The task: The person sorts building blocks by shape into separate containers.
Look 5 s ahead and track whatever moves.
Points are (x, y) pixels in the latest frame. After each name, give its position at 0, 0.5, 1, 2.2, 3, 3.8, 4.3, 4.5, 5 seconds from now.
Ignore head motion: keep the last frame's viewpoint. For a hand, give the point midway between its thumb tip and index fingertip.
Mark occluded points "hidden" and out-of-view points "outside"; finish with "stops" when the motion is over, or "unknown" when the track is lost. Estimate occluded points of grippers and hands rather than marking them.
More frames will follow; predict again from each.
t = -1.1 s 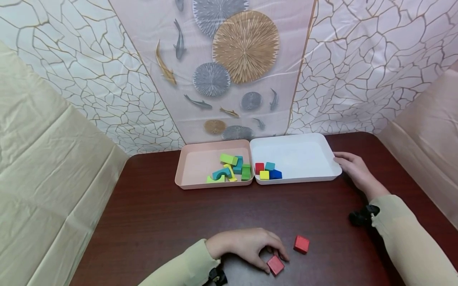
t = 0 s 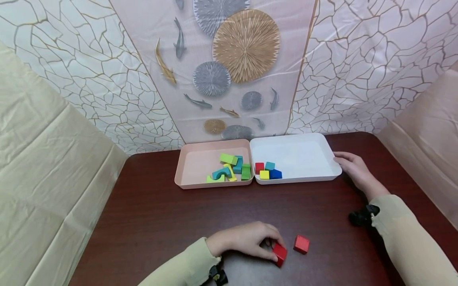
red cube block: (280, 253) (280, 237) (281, 220) (277, 190) (279, 180) (281, 166) stops
left hand: (285, 251) (286, 233) (287, 217) (282, 187) (285, 178) (286, 165) stops

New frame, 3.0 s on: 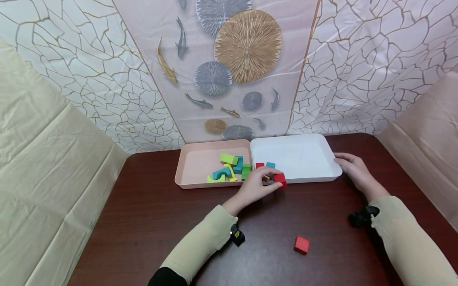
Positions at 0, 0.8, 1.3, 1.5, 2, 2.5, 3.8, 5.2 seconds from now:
red cube block: (280, 180) (281, 167) (281, 165) (281, 165) (282, 165) (283, 167) stops
left hand: (285, 179) (287, 166) (286, 163) (286, 163) (287, 164) (287, 164) (288, 165) (299, 187)

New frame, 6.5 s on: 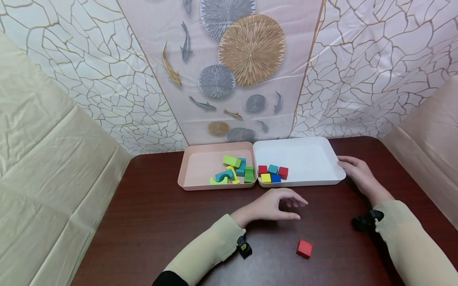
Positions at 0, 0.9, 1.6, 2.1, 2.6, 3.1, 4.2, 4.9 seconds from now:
red cube block: (304, 249) (304, 249) (304, 249) (304, 249) (304, 249) (306, 248) (308, 246) (309, 237)
left hand: (306, 210) (309, 229) (312, 243) (312, 249) (312, 248) (311, 248) (313, 243) (314, 234)

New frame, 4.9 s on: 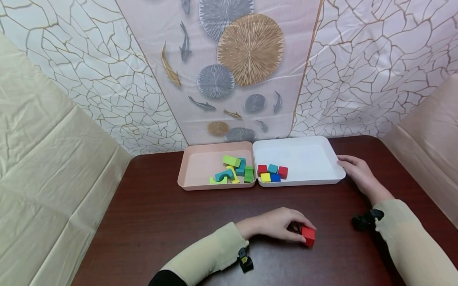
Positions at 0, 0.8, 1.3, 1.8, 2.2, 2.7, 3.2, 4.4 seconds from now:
red cube block: (308, 236) (301, 210) (296, 200) (294, 192) (291, 186) (289, 177) (286, 171) (282, 161)
left hand: (313, 234) (306, 206) (301, 198) (300, 189) (296, 182) (295, 174) (292, 168) (287, 159)

